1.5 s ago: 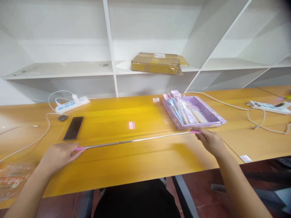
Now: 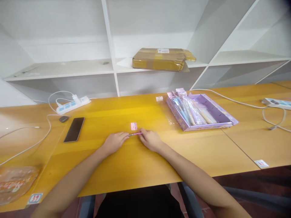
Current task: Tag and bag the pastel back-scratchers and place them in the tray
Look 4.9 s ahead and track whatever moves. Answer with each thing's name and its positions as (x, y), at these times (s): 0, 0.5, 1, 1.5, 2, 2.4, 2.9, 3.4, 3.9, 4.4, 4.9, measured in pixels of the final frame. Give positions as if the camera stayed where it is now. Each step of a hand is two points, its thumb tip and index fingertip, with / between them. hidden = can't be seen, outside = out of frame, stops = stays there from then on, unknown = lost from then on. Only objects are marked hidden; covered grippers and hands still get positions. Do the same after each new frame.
pink telescopic back-scratcher: (132, 134) (132, 134) (131, 126) (145, 143) (153, 127) (132, 125) (126, 122) (128, 122) (128, 124) (134, 130) (137, 131)
clear plastic sleeve: (165, 111) (165, 111) (165, 111) (165, 111) (165, 111) (165, 111) (165, 110) (153, 116) (151, 112) (130, 132) (126, 135)
left hand: (128, 137)/(128, 137) (129, 137)/(127, 138) (108, 129)/(106, 131) (93, 152)/(91, 153) (99, 136)/(101, 135) (126, 129)/(126, 130) (122, 127)/(122, 131) (122, 129)/(127, 126) (125, 131)/(129, 134) (135, 140)/(136, 139) (133, 144)/(132, 146)
right hand: (138, 136)/(139, 136) (139, 133)/(141, 133) (158, 124)/(155, 124) (202, 136)/(200, 137) unknown

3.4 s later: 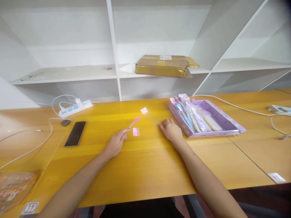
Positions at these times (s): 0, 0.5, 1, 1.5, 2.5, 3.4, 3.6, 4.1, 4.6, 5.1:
pink telescopic back-scratcher: (130, 127) (130, 129) (136, 135) (140, 137) (143, 134) (141, 139) (141, 140) (133, 138) (126, 137) (127, 140)
clear plastic sleeve: (156, 121) (154, 117) (132, 137) (128, 141) (108, 130) (109, 129) (110, 129) (104, 130) (109, 132) (114, 131)
left hand: (124, 134)/(129, 131) (127, 137)/(131, 139) (137, 146)/(138, 145) (136, 150)/(134, 152) (130, 138)/(129, 140) (126, 134)/(127, 136) (127, 136)/(129, 136) (123, 132)/(125, 134) (128, 136)/(130, 138) (131, 140)/(134, 142)
right hand: (160, 124)/(164, 123) (155, 124)/(157, 126) (134, 152)/(132, 149) (135, 139)/(135, 140) (141, 137)/(141, 140) (143, 141)/(139, 137) (142, 141)/(139, 134) (141, 142)/(139, 140) (140, 143)/(136, 138) (140, 145)/(141, 144)

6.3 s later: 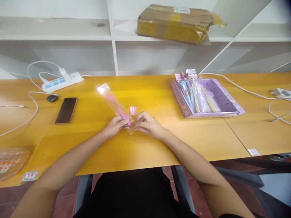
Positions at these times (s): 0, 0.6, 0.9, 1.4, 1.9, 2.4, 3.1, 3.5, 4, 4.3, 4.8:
pink telescopic back-scratcher: (119, 109) (121, 107) (122, 110) (132, 116) (129, 139) (132, 159) (130, 163) stops
clear plastic sleeve: (117, 108) (119, 104) (120, 106) (131, 111) (130, 142) (131, 163) (130, 166) stops
small pink paper tag: (133, 110) (133, 110) (133, 110) (133, 110) (133, 110) (136, 118) (144, 124) (140, 120) (133, 118) (131, 122) (131, 125)
left hand: (130, 120)/(130, 123) (134, 130)/(134, 123) (134, 129)/(133, 127) (134, 137)/(137, 135) (123, 113)/(123, 111) (130, 127)/(133, 123) (130, 121)/(131, 123) (130, 122)/(131, 122) (132, 127)/(132, 119) stops

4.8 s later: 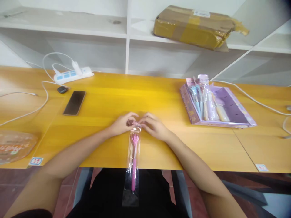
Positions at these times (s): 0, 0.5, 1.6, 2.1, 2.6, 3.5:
pink telescopic back-scratcher: (135, 161) (134, 162) (133, 160) (133, 156) (133, 159) (144, 134)
clear plastic sleeve: (133, 165) (133, 164) (131, 163) (131, 159) (131, 162) (143, 134)
small pink paper tag: (136, 124) (134, 124) (138, 126) (136, 122) (139, 123) (128, 109)
left hand: (138, 125)/(138, 118) (134, 116)/(137, 118) (139, 130)/(140, 119) (139, 127)/(139, 123) (139, 125)/(138, 123) (135, 115)/(129, 108)
right hand: (142, 125)/(138, 123) (141, 126)/(136, 123) (143, 118)/(143, 119) (140, 125)/(139, 124) (136, 127)/(135, 119) (140, 138)/(141, 134)

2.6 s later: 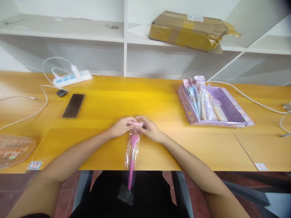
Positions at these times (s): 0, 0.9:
pink telescopic back-scratcher: (132, 160) (143, 135)
clear plastic sleeve: (131, 163) (142, 136)
small pink paper tag: (138, 125) (126, 111)
left hand: (138, 126)/(137, 125) (134, 117)/(128, 109)
right hand: (135, 128)/(134, 121) (139, 139)/(140, 136)

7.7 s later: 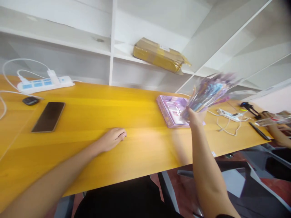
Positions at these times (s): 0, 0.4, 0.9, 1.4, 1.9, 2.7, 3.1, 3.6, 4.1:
pink telescopic back-scratcher: hidden hidden (119, 121) (139, 125) stops
clear plastic sleeve: hidden hidden (119, 122) (139, 124) stops
bunch of bagged pastel back-scratchers: (208, 96) (172, 96) (104, 116) (105, 114) (107, 116) (109, 116) (107, 116) (82, 107) (73, 109)
bagged pink back-scratcher: hidden hidden (181, 108) (179, 109) (174, 106) (155, 100) (119, 115) (98, 102) (99, 107)
left hand: (125, 133)/(124, 139) (121, 129)/(122, 119) (109, 120)/(109, 120) (109, 119)/(110, 118) (110, 119)/(110, 118) (112, 120)/(113, 119) (112, 118)/(110, 115) (78, 104)/(73, 106) (42, 103)/(43, 102)
right hand: (185, 106)/(195, 101) (144, 125)/(147, 113) (142, 115)/(140, 105) (177, 114)/(182, 113) (171, 113)/(172, 112) (153, 117)/(155, 107) (119, 131)/(121, 114) (94, 116)/(97, 103) (110, 119)/(111, 110)

